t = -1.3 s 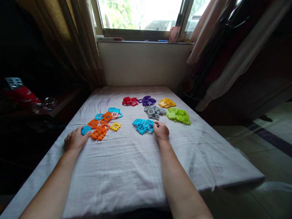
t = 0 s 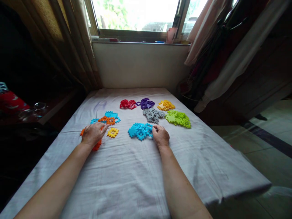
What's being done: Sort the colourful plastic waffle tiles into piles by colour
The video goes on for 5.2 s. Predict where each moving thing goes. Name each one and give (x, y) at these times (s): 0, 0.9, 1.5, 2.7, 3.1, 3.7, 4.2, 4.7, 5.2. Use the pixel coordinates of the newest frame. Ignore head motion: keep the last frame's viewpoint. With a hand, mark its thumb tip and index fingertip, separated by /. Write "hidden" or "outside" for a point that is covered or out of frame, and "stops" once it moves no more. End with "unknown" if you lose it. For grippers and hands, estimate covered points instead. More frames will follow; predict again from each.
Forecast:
pile of blue tiles: (141, 131) (141, 131) (134, 124) (127, 116) stops
solid blue tile: (133, 131) (133, 131) (130, 125) (126, 120) stops
blue square tile: (111, 115) (111, 115) (111, 115) (134, 112) hidden hidden hidden hidden hidden
blue open frame tile: (115, 120) (115, 120) (115, 120) (115, 120) (115, 120) (114, 120) (134, 114) hidden hidden
blue open frame tile: hidden (105, 120) (105, 120) (105, 120) (105, 120) (105, 120) (105, 120) (105, 120) (114, 117)
left hand: (107, 126)/(106, 127) (105, 124)/(101, 127) (107, 131)/(107, 133) unknown
right hand: (154, 128)/(152, 128) (154, 127)/(152, 126) (129, 132)/(132, 122) (134, 114)/(136, 112) (121, 116)/(123, 114) (114, 123)/(115, 121) (134, 116)/(135, 113) (109, 123)/(108, 118) (112, 118)/(113, 119)

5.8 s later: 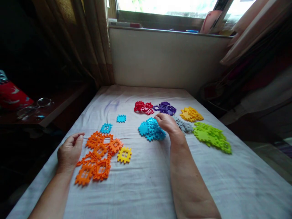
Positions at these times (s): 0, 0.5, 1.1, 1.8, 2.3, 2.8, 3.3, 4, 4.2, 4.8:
pile of blue tiles: (152, 130) (152, 130) (152, 130) (152, 130) (152, 130) (152, 130) (145, 128) (140, 125) (147, 126) (147, 127)
solid blue tile: (144, 129) (144, 129) (144, 129) (144, 129) (144, 129) (144, 129) (140, 127) (135, 124) hidden hidden
blue square tile: (121, 119) (121, 119) (153, 120) (152, 124) (152, 124) hidden hidden hidden hidden hidden
blue grid tile: (106, 128) (106, 128) (106, 128) (106, 128) (106, 125) (151, 124) hidden hidden hidden hidden
left hand: (81, 136)/(83, 135) (81, 136)/(83, 134) (81, 136)/(83, 134) (80, 136)/(83, 134) (81, 136)/(83, 134) (80, 136)/(82, 133) (81, 136)/(83, 134) (81, 136)/(84, 134) (81, 136)/(83, 134) (105, 140)/(106, 136)
right hand: (156, 117)/(154, 121) (124, 124)/(123, 118) (156, 115)/(152, 115) (119, 129)/(114, 125) (111, 127)/(110, 126) (159, 121)/(155, 118) (140, 134)/(148, 120) (134, 129)/(140, 117) (127, 131)/(129, 123) (124, 162)/(126, 145)

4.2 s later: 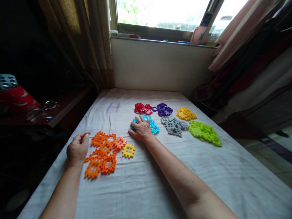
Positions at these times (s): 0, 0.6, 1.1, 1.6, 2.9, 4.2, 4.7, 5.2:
yellow grid tile: (128, 151) (128, 151) (139, 153) (179, 117) hidden hidden hidden hidden
orange open frame tile: (108, 164) (108, 164) (108, 164) (108, 164) (139, 175) (171, 152) stops
orange triangle tile: hidden hidden hidden (137, 158) (137, 158) (143, 163) (171, 148) (170, 149)
orange grid tile: hidden hidden hidden (131, 184) (131, 184) (131, 184) (131, 184) (133, 173)
left hand: (87, 135)/(88, 133) (109, 138)/(110, 135) (110, 139)/(111, 137) (113, 140)/(112, 139) (89, 142)/(97, 140) (100, 144)/(102, 142) (100, 146)/(102, 142) (119, 154)/(115, 140)
right hand: (129, 130)/(131, 123) (129, 157)/(129, 142) (145, 158)/(144, 152) (180, 120)/(181, 118) (135, 186)/(136, 167) (147, 165)/(147, 164) (170, 150)/(172, 148) (132, 177)/(133, 166)

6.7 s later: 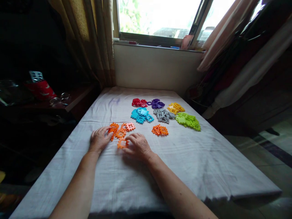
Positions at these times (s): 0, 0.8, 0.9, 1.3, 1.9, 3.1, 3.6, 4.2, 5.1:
orange square tile: (122, 144) (157, 131) (157, 131) hidden hidden hidden hidden hidden hidden
orange square tile: (120, 134) (120, 134) (120, 134) (132, 136) (160, 132) hidden hidden hidden hidden
orange grid tile: hidden (113, 135) (113, 135) (124, 137) (122, 136) (140, 140) (162, 134) stops
orange grid tile: (114, 128) (114, 128) (114, 128) (114, 128) (114, 128) (114, 128) (114, 128) (119, 128) (138, 134)
left hand: (111, 132)/(111, 128) (115, 136)/(113, 130) (114, 136)/(112, 130) (129, 137)/(128, 127) (123, 139)/(120, 130) (137, 141)/(138, 140) (122, 132)/(118, 125) (118, 132)/(114, 126) (134, 140)/(135, 128)
right hand: (125, 147)/(127, 139) (157, 134)/(157, 133) (157, 135)/(155, 134) (146, 137)/(144, 133) (170, 131)/(167, 131) (141, 142)/(141, 139) (166, 130)/(163, 128) (166, 134)/(165, 133) (140, 138)/(140, 133)

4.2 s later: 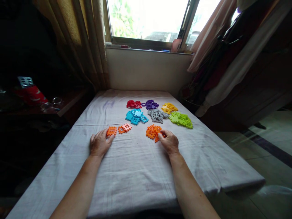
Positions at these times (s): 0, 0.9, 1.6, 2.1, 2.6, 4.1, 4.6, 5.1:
orange grid tile: (112, 131) (131, 135) (155, 132) (155, 132) hidden hidden hidden hidden
orange open frame tile: hidden (129, 137) (131, 140) (133, 139) (143, 134) (144, 135) (144, 135) hidden
glossy orange waffle tile: (126, 128) (126, 128) (126, 128) (126, 128) (126, 128) (124, 128) (154, 129) hidden
orange open frame tile: (122, 130) (122, 130) (122, 130) (122, 130) (122, 130) (122, 130) (122, 130) (141, 129)
left hand: (113, 134)/(109, 129) (129, 142)/(129, 130) (128, 143)/(127, 142) (133, 142)/(132, 143) (143, 136)/(142, 132) (126, 132)/(123, 125) (138, 136)/(135, 126) (140, 132)/(138, 125)
right hand: (160, 133)/(159, 133) (134, 139)/(135, 134) (159, 135)/(158, 130) (164, 130)/(162, 130) stops

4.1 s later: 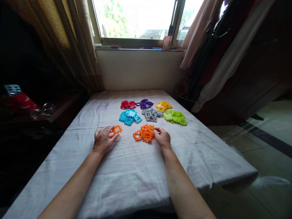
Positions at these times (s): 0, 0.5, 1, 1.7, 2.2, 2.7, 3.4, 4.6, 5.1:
glossy orange waffle tile: (117, 130) (148, 129) hidden hidden hidden hidden hidden hidden hidden
orange open frame tile: (111, 134) (111, 134) (131, 130) hidden hidden hidden hidden hidden hidden
pile of orange tiles: (146, 133) (146, 133) (145, 133) (121, 130) (127, 124) stops
pile of lime green tiles: (175, 117) (175, 117) (175, 117) (175, 117) (175, 118) (147, 112) (137, 136) stops
pile of grey tiles: (151, 114) (151, 114) (151, 114) (151, 114) (151, 114) (135, 113) hidden hidden hidden
pile of yellow tiles: (164, 106) (164, 106) (164, 106) (164, 106) (164, 106) (164, 106) (159, 107) (127, 122) (127, 122)
pile of purple tiles: (146, 104) (146, 104) (146, 104) (146, 104) (146, 104) (146, 104) (146, 104) (135, 103) (129, 105)
pile of red tiles: (128, 105) (128, 105) (128, 105) (128, 105) (128, 105) (128, 105) (128, 105) (128, 105) (112, 103)
left hand: (119, 133)/(116, 126) (132, 137)/(129, 126) (133, 133)/(131, 126) (120, 139)/(114, 127) (122, 127)/(117, 119) (121, 125)/(117, 118) (115, 122)/(113, 118) (111, 121)/(108, 116) (110, 120)/(105, 115)
right hand: (155, 131)/(153, 130) (156, 130)/(153, 129) (156, 130)/(154, 128) (126, 122)/(129, 116) (180, 111)/(183, 109) (141, 117)/(143, 111) (160, 101)/(159, 103) (131, 100)/(133, 101) (108, 112)/(107, 110)

